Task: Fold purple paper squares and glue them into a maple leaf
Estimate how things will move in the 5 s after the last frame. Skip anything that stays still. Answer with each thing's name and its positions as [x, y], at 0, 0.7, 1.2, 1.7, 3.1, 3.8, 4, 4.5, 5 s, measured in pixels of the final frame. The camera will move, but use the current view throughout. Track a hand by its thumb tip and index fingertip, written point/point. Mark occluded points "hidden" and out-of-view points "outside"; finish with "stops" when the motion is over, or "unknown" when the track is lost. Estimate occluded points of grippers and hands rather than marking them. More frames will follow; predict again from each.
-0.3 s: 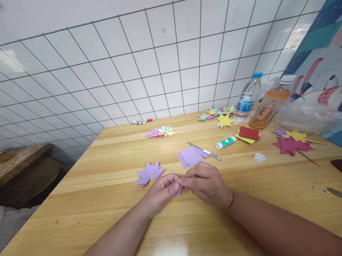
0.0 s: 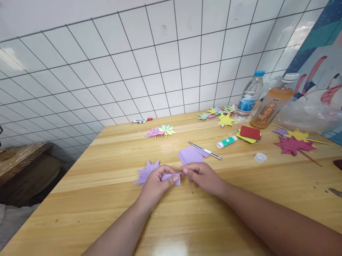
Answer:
left hand: [179, 178]/[174, 176] [182, 184]/[178, 175] [182, 182]/[178, 169] [178, 175]/[176, 176] [184, 183]/[182, 183] [180, 180]/[181, 182] [180, 181]/[181, 184] [179, 179]/[180, 180] [178, 179]/[180, 180]
right hand: [184, 171]/[178, 171] [182, 183]/[178, 182] [182, 181]/[181, 182] [182, 174]/[177, 174] [182, 185]/[184, 184] [183, 180]/[182, 183] [183, 181]/[183, 183] [183, 179]/[182, 181] [183, 178]/[181, 179]

